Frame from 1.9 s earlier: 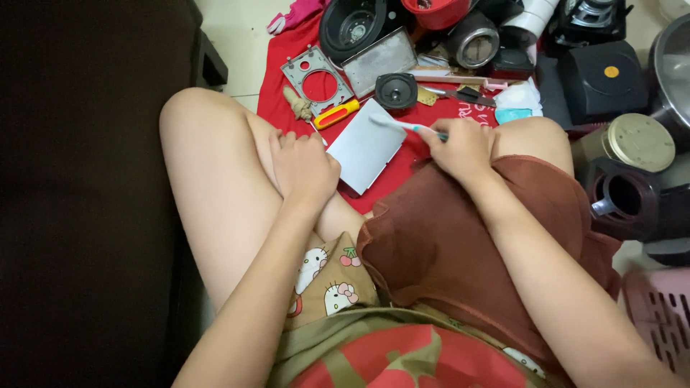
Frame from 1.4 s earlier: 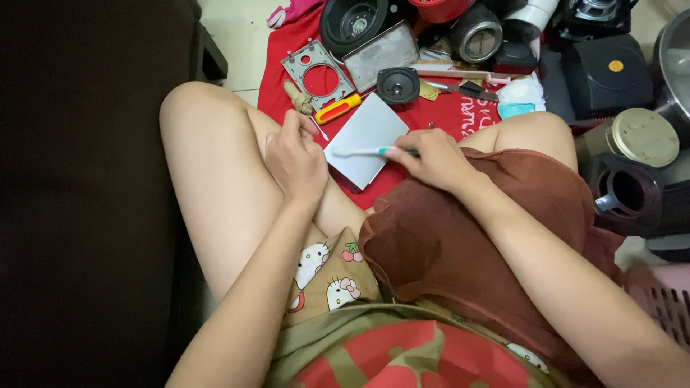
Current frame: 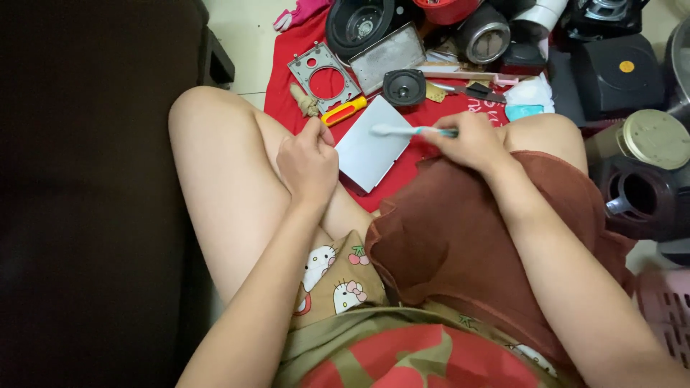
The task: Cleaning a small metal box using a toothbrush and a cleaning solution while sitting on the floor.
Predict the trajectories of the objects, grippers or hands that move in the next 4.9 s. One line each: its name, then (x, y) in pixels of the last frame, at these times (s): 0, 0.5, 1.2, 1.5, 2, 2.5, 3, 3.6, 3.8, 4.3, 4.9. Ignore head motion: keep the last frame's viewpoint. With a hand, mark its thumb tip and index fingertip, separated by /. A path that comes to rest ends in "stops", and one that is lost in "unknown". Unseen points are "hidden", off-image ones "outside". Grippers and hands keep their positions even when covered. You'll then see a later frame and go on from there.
white and teal toothbrush: (420, 130) (409, 144) (396, 153) (429, 124) (425, 142) (446, 119) (434, 132) (423, 136) (431, 131) (420, 144) (419, 137)
right hand: (427, 136)/(431, 135) (416, 151)/(420, 145) (399, 157)/(411, 151) (433, 129)/(446, 129) (427, 146)/(439, 143) (453, 123)/(466, 120) (437, 136)/(451, 132) (430, 140)/(430, 136) (438, 131)/(435, 127) (411, 148)/(426, 143) (409, 141)/(430, 137)

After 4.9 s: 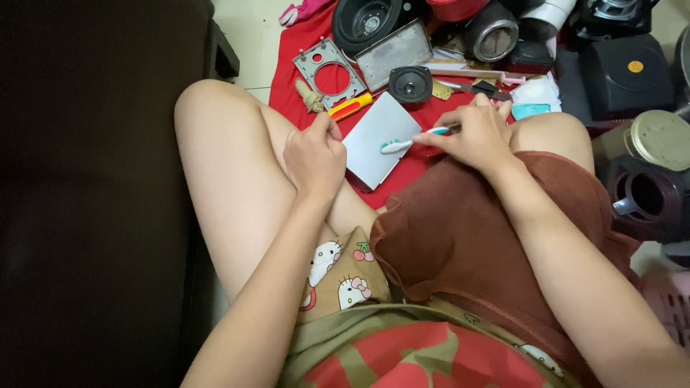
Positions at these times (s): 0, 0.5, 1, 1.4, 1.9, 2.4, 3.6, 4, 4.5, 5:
white and teal toothbrush: (426, 136) (415, 162) (414, 152) (419, 139) (418, 131) (400, 162) (413, 168) (431, 150) (469, 108) (447, 128)
right hand: (416, 139)/(437, 136) (408, 167)/(425, 157) (404, 159)/(423, 148) (415, 144)/(431, 139) (407, 135)/(427, 130) (392, 170)/(409, 155) (409, 176)/(424, 165) (429, 151)/(446, 146) (461, 106)/(488, 108) (445, 130)/(461, 131)

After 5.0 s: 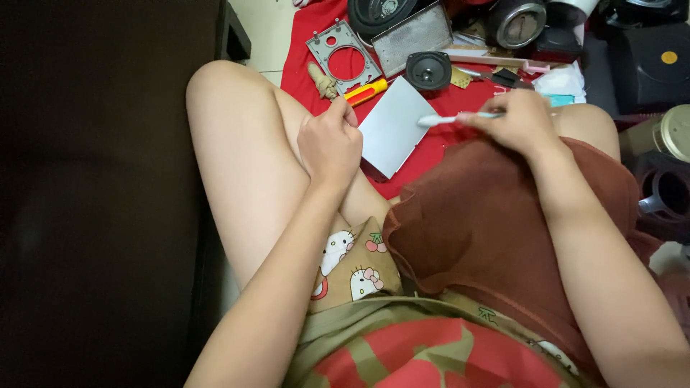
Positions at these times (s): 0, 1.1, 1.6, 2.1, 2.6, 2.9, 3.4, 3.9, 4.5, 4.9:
white and teal toothbrush: (467, 117) (466, 113) (463, 107) (469, 99) (470, 100) (446, 142) (493, 67) (489, 111) (477, 116) (451, 137)
small silver-gray box: (396, 128) (396, 128) (396, 128) (396, 128) (396, 128) (396, 128) (399, 135) (426, 111) (403, 113) (403, 112)
left hand: (341, 124)/(350, 126) (341, 124)/(349, 128) (340, 123)/(350, 128) (344, 125)/(351, 126) (349, 123)/(356, 122) (372, 91)/(379, 96) (397, 86)/(400, 93) (379, 115)/(394, 117) (359, 115)/(376, 119) (360, 114)/(376, 119)
right hand: (464, 120)/(481, 121) (465, 114)/(480, 119) (465, 104)/(478, 110) (463, 104)/(487, 101) (465, 103)/(485, 106) (441, 157)/(462, 150) (489, 78)/(496, 80) (497, 110)/(496, 120) (480, 122)/(479, 128) (459, 141)/(460, 140)

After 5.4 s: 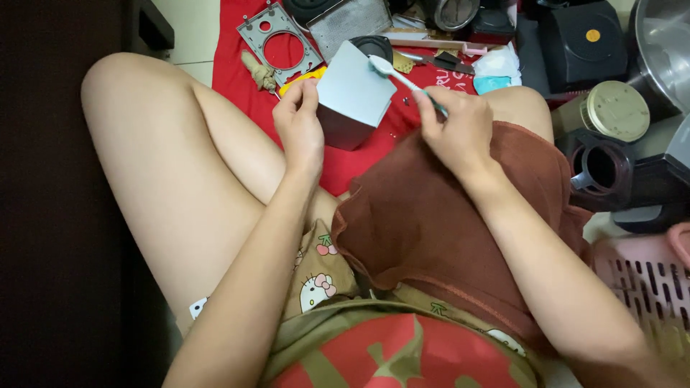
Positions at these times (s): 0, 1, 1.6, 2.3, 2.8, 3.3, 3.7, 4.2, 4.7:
white and teal toothbrush: (416, 91) (415, 76) (413, 81) (412, 96) (422, 93) (386, 133) (380, 123) (378, 96) (378, 98)
small silver-gray box: (354, 95) (375, 97) (375, 93) (365, 91) (359, 102) (332, 105) (324, 104) (327, 87) (324, 86)
left hand: (309, 81)/(325, 82) (355, 90)/(356, 105) (391, 156)/(358, 111) (382, 137)/(345, 92) (352, 88)/(351, 98) (292, 80)/(309, 91) (281, 81)/(293, 87) (276, 87)/(291, 93) (272, 91)/(286, 100)
right hand: (420, 98)/(417, 98) (417, 82)/(423, 86) (415, 88)/(422, 95) (415, 102)/(419, 115) (425, 99)/(428, 113) (389, 129)/(387, 114) (382, 125)/(378, 109) (384, 116)/(382, 96) (389, 120)/(379, 95)

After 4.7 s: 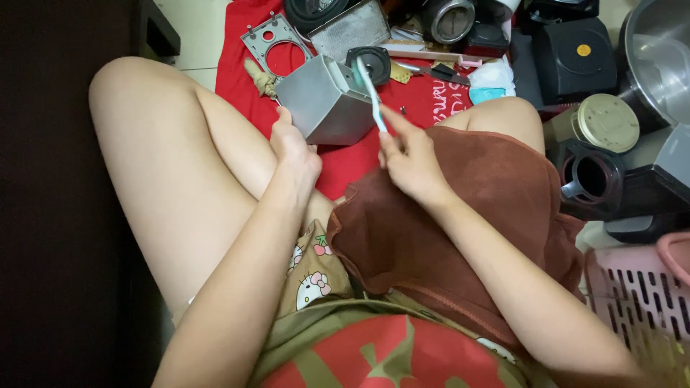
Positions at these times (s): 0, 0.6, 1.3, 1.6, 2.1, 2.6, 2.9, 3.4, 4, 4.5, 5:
white and teal toothbrush: (377, 112) (390, 110) (391, 121) (377, 106) (378, 109) (380, 121) (369, 123) (381, 126) (383, 126) (385, 127) (394, 120)
right hand: (387, 134)/(378, 110) (393, 125)/(385, 111) (398, 128)/(394, 128) (385, 118)/(375, 105) (385, 121)/(373, 106) (387, 141)/(379, 127) (377, 148)/(369, 131) (389, 145)/(383, 134) (390, 143)/(383, 129) (396, 145)/(387, 132) (392, 114)/(385, 132)

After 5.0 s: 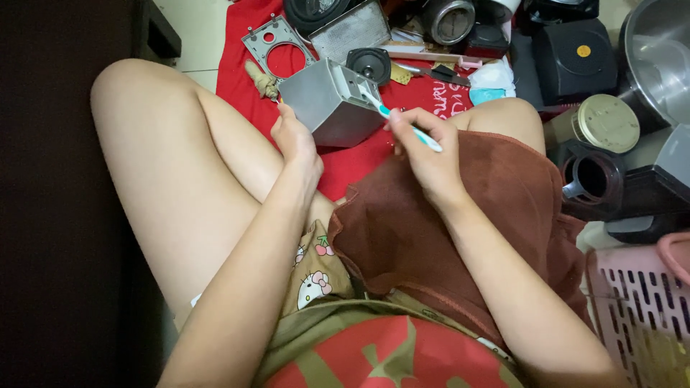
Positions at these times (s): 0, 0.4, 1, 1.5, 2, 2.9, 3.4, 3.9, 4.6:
white and teal toothbrush: (396, 117) (406, 114) (403, 114) (408, 116) (405, 115) (410, 112) (384, 135) (386, 128) (384, 127)
right hand: (393, 111)/(386, 129) (420, 95)/(403, 123) (410, 96)/(398, 122) (412, 96)/(401, 123) (409, 95)/(399, 122) (406, 109)/(398, 120) (361, 143)/(371, 139) (356, 144)/(370, 140) (381, 157)/(375, 148)

